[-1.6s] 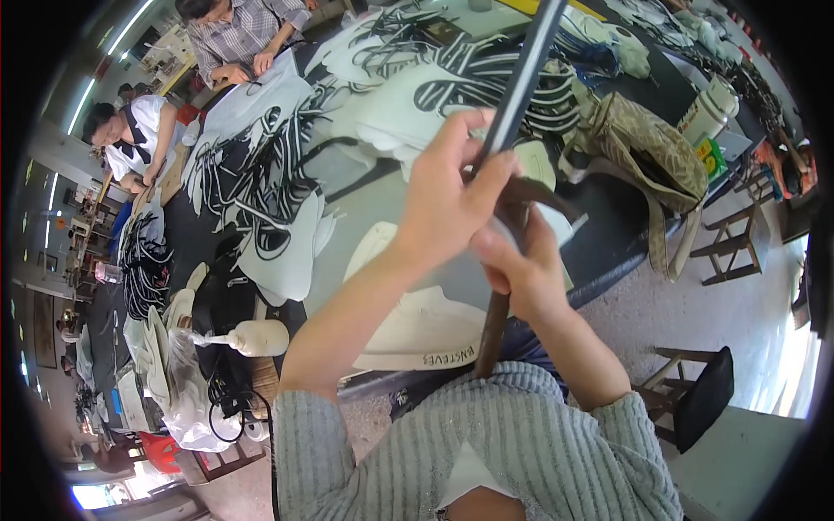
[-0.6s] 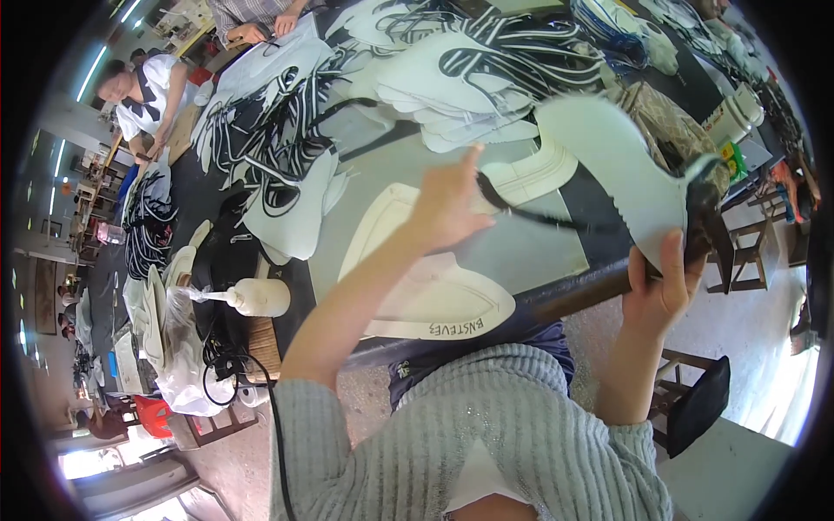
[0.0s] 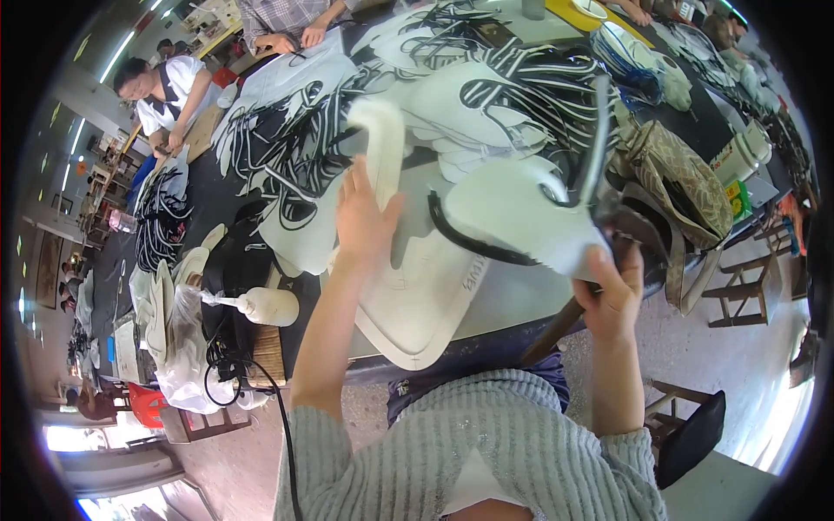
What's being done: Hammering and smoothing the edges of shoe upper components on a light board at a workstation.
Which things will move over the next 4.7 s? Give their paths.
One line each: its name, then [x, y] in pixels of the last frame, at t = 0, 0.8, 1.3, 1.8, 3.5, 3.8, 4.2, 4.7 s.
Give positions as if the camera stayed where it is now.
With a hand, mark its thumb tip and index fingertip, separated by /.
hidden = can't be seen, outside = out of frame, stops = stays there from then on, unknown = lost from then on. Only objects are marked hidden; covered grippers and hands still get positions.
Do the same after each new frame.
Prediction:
wooden-handled hammer: [625, 228] [505, 172] [476, 232] [486, 253] [462, 244] stops
pale shoe upper with striped trim: [528, 219] [371, 229] [399, 280] [413, 303] [405, 295] stops
cream template marked BNSTEVE3: [410, 280] [409, 330] stops
left hand: [402, 192]/[367, 155] [319, 220]/[303, 204] [369, 273]/[338, 247] [378, 288]/[350, 237] [423, 360]/[420, 350] [396, 348]/[379, 332] [397, 329]/[378, 308] [403, 331]/[385, 306]
right hand: [597, 248]/[604, 223] [490, 182]/[487, 186] [447, 263]/[466, 246] [467, 283]/[485, 270] [455, 275]/[470, 263] [456, 282]/[470, 266] stops

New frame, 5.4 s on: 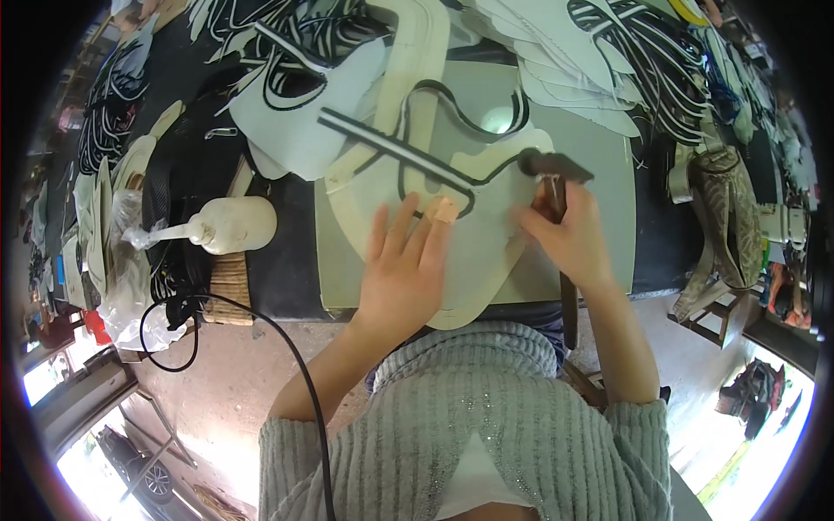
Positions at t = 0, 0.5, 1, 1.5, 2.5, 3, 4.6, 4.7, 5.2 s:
wooden-handled hammer: [555, 178] [564, 129] [552, 125] [564, 169] [549, 159] [569, 202] [560, 202] stops
pale shoe upper with striped trim: [463, 241] [479, 246] [483, 246] [482, 258] [473, 272] [480, 276] [484, 269] stops
cream template marked BNSTEVE3: [472, 280] [496, 262] [501, 260] [489, 293] [492, 300] [512, 288] stops
left hand: [433, 253]/[446, 203] [441, 262]/[479, 225] [441, 266]/[476, 232] [473, 249]/[497, 208] [492, 212]/[502, 173] [497, 209]/[506, 176] [506, 201]/[526, 166] stops
right hand: [519, 214]/[544, 205] [532, 175]/[562, 157] [524, 180]/[559, 145] [534, 215]/[560, 170] [526, 218]/[558, 181] [565, 217]/[581, 223] [556, 220]/[574, 226] stops

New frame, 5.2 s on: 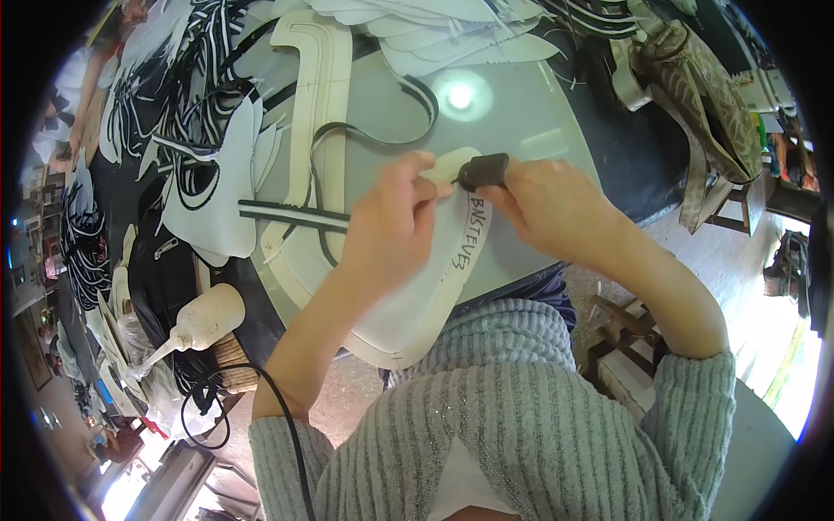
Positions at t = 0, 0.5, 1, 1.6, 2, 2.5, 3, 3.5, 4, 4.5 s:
wooden-handled hammer: [485, 171] [469, 179] [468, 167] [468, 171] [460, 178] [451, 187] [462, 185] [453, 197] [447, 192] [442, 206]
pale shoe upper with striped trim: [424, 276] [421, 281] [441, 261] [444, 254] [444, 257] [440, 261] [433, 264] [428, 269] [423, 272] [414, 280]
left hand: [427, 201]/[423, 161] [425, 198]/[426, 166] [432, 206]/[429, 187] [428, 211]/[419, 198] [426, 213]/[411, 196] [422, 218]/[409, 205] [420, 230]/[390, 202] [413, 231]/[391, 202] [414, 233]/[415, 213] [401, 235]/[391, 185]
right hand: [484, 193]/[511, 185] [475, 195]/[506, 188] [467, 191]/[497, 181] [468, 194]/[496, 185] [462, 199]/[493, 191] [455, 205]/[487, 197] [462, 206]/[491, 197] [456, 219]/[487, 207] [451, 217]/[481, 204] [448, 225]/[474, 212]

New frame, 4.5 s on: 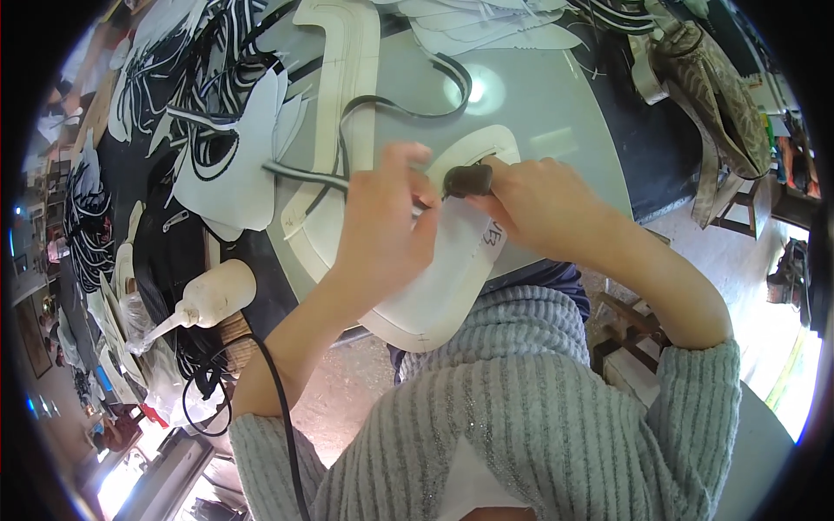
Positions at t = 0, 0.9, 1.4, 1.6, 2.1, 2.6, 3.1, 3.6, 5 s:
wooden-handled hammer: [469, 181] [463, 190] [454, 197] [449, 200] [459, 183] [462, 171] [446, 198] [449, 195] [484, 166]
pale shoe upper with striped trim: [439, 254] [446, 270] [447, 270] [446, 269] [430, 262] [421, 265] stops
left hand: [427, 209]/[421, 155] [435, 239]/[453, 218] [426, 239]/[441, 222] [425, 240]/[439, 225] [415, 219]/[420, 201] [405, 207]/[393, 164] [407, 205]/[400, 160] [414, 202]/[400, 153] [398, 212]/[392, 167]
right hand: [475, 200]/[500, 189] [475, 211]/[500, 200] [468, 217]/[494, 209] [462, 221]/[490, 210] [463, 204]/[493, 194] [458, 198]/[485, 194] [455, 220]/[484, 209] [451, 216]/[485, 208] [478, 193]/[502, 191]

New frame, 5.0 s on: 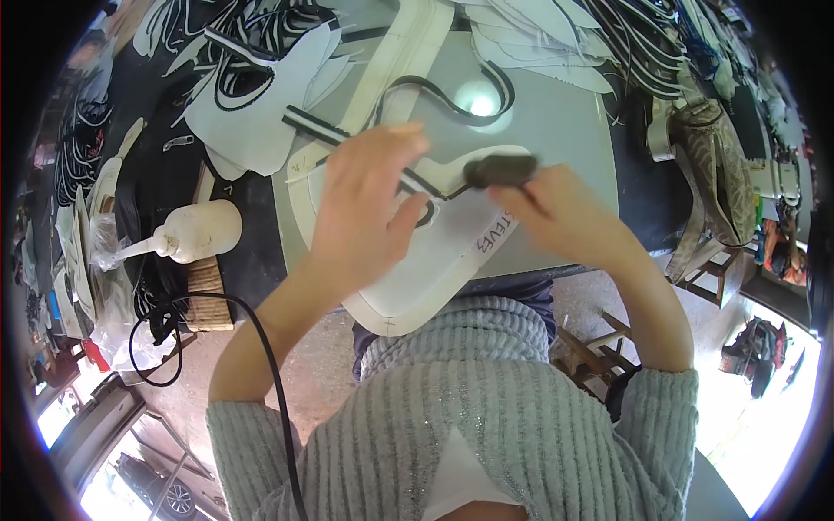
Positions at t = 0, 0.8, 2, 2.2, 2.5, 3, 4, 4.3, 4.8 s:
wooden-handled hammer: [503, 172] [599, 217] [525, 143] [551, 164] [578, 194] [550, 172] [505, 242] [512, 251] [528, 238]
pale shoe upper with striped trim: [424, 254] [369, 286] [459, 255] [457, 256] [468, 263] [418, 235] [474, 265] stops
cream template marked BNSTEVE3: [430, 280] [452, 310] [478, 291] [465, 293] stops
left hand: [411, 194]/[425, 146] [419, 358]/[415, 327] [449, 256]/[464, 199] [445, 257]/[458, 200] [451, 246]/[478, 206] [468, 280]/[490, 267] [455, 260]/[466, 245] [455, 250]/[475, 232] [456, 250]/[469, 243]
right hand: [493, 195]/[511, 199] [549, 253]/[547, 210] [495, 183]/[521, 169] [506, 212]/[528, 191] [536, 227]/[556, 210] [517, 189]/[536, 185] [509, 257]/[530, 249] [517, 263]/[537, 256] [511, 259]/[535, 262]

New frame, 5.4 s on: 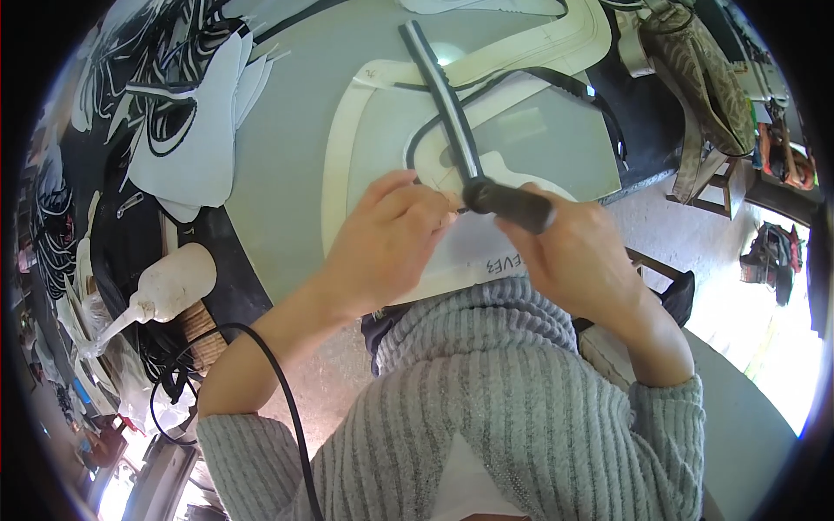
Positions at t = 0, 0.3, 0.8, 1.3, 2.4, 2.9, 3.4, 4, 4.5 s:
wooden-handled hammer: [511, 204] [496, 215] [478, 218] [498, 235] [553, 219] [564, 224] [564, 176] [568, 178] [588, 167]
pale shoe upper with striped trim: [456, 240] [455, 243] [443, 245] [435, 244] [432, 233] [440, 212] [476, 236] [486, 230] [488, 227]
cream template marked BNSTEVE3: [456, 270] [456, 270] [456, 270] [456, 270] [456, 270] [477, 253] [501, 266] [506, 258] [492, 260]
left hand: [446, 227]/[454, 196] [439, 229]/[448, 198] [430, 223]/[441, 204] [423, 227]/[431, 196] [228, 220]/[306, 166] [420, 233]/[372, 150] [486, 211]/[485, 151] [472, 199]/[489, 154] [465, 220]/[492, 198]
right hand: [505, 229]/[529, 220] [508, 233]/[530, 226] [482, 236]/[506, 229] [499, 257]/[514, 253] [537, 260]/[539, 226] [589, 229]/[579, 191] [581, 197]/[586, 172] [580, 198]/[586, 168] [577, 189]/[584, 182]

